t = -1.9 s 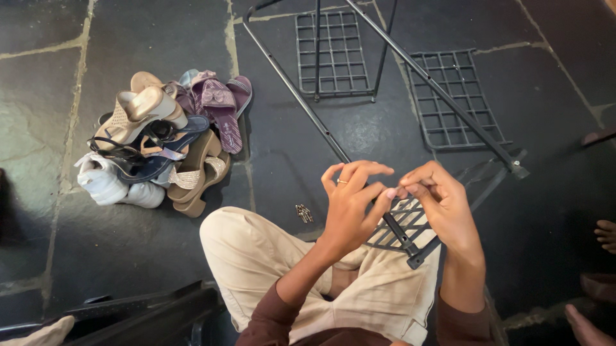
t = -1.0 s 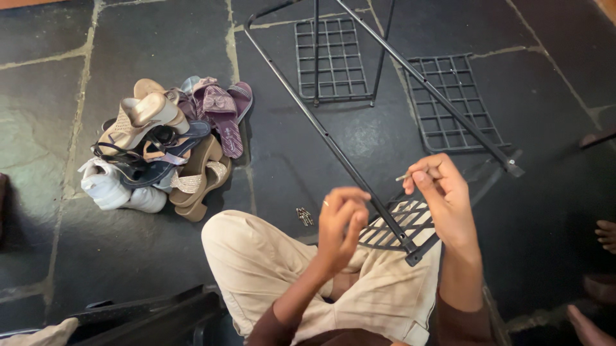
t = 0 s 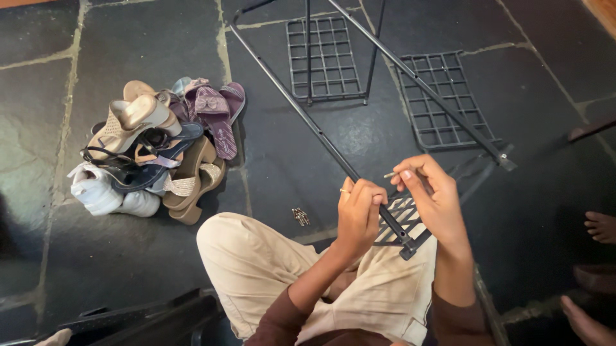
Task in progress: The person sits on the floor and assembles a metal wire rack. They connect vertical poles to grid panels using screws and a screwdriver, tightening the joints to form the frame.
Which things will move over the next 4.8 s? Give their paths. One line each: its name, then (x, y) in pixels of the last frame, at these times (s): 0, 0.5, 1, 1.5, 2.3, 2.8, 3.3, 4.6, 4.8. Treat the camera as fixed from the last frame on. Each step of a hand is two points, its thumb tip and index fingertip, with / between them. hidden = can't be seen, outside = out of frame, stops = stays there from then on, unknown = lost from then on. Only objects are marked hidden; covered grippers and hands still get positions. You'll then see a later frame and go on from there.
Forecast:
black grid shelf panel: (414, 211) (414, 210) (414, 210) (414, 210) (414, 211) (415, 211) (420, 208) (450, 177) (448, 176)
small silver screw: (390, 175) (391, 176) (391, 176) (391, 176) (390, 177) (391, 177) (400, 167) (402, 186) (398, 189)

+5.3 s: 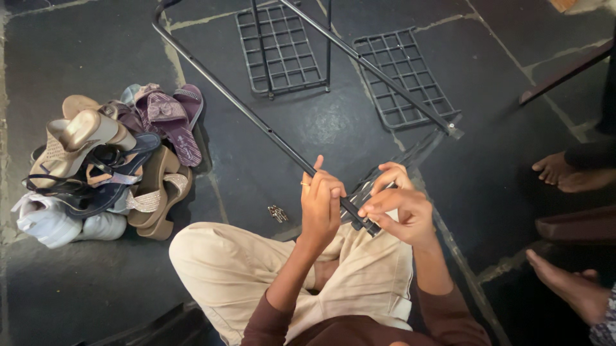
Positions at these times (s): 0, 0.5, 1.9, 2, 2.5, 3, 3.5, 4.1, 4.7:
black U-shaped metal tube frame: (269, 131) (266, 131) (266, 114) (266, 114) (266, 117) (267, 117) (268, 124) (265, 124) (275, 121)
small silver screw: (366, 218) (365, 217) (358, 208) (358, 208) hidden hidden hidden hidden hidden
left hand: (336, 184)/(341, 189) (334, 181)/(339, 189) (333, 172)/(335, 177) (334, 173)/(335, 178) (333, 172)/(334, 178) (337, 175)/(336, 181) (328, 172)/(332, 177) (343, 218)/(349, 205) (349, 220)/(346, 209)
right hand: (367, 215)/(370, 209) (363, 217)/(370, 213) (359, 209)/(365, 206) (358, 208)/(364, 205) (372, 215)/(359, 205) (370, 212)/(364, 209) (363, 213)/(357, 208) (362, 228)/(359, 205) (364, 233)/(363, 207)

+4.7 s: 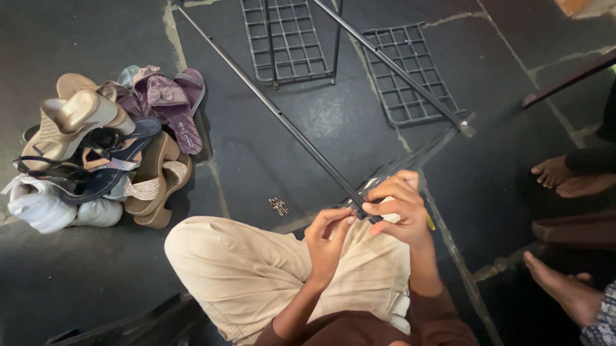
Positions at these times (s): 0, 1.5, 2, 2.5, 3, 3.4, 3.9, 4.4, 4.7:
black U-shaped metal tube frame: (279, 114) (274, 101) stops
black grid shelf panel: (408, 162) (421, 159) (416, 154) stops
left hand: (351, 219)/(348, 208) (349, 206)/(341, 210) (339, 197)/(329, 187) (340, 195)/(337, 194) (345, 200)/(346, 199) (347, 201)/(347, 195) (344, 201)/(345, 197) (344, 201)/(343, 202) (347, 207)/(345, 203)
right hand: (369, 235)/(368, 209) (350, 226)/(355, 196) (340, 209)/(348, 185) (339, 212)/(347, 186) (344, 217)/(352, 188) (345, 220)/(352, 191) stops

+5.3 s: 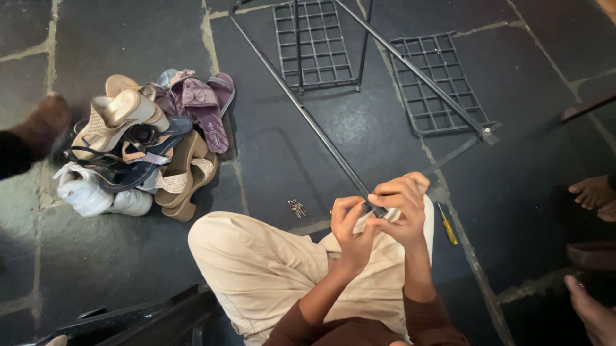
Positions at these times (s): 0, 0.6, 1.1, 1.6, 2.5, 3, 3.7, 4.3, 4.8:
black U-shaped metal tube frame: (301, 108) (301, 108) (301, 108) (302, 107) (289, 114) (386, 108) (365, 88) (350, 111) (348, 106)
black grid shelf panel: (436, 165) (438, 166) (437, 165) (436, 166) (431, 169) (290, 192) (271, 197) (260, 205) (263, 206)
left hand: (373, 214)/(368, 204) (366, 209)/(361, 209) (370, 210)/(368, 203) (366, 207)/(360, 206) (361, 214)/(351, 204) (380, 193)/(371, 199) (362, 182)/(361, 180) (352, 182)/(349, 175) (351, 181)/(353, 175)
right hand: (362, 225)/(373, 198) (364, 224)/(372, 197) (361, 221)/(371, 197) (360, 220)/(371, 197) (367, 216)/(361, 205) (396, 222)/(419, 199) (375, 188)/(388, 179) (361, 190)/(373, 179) (359, 191)/(368, 180)

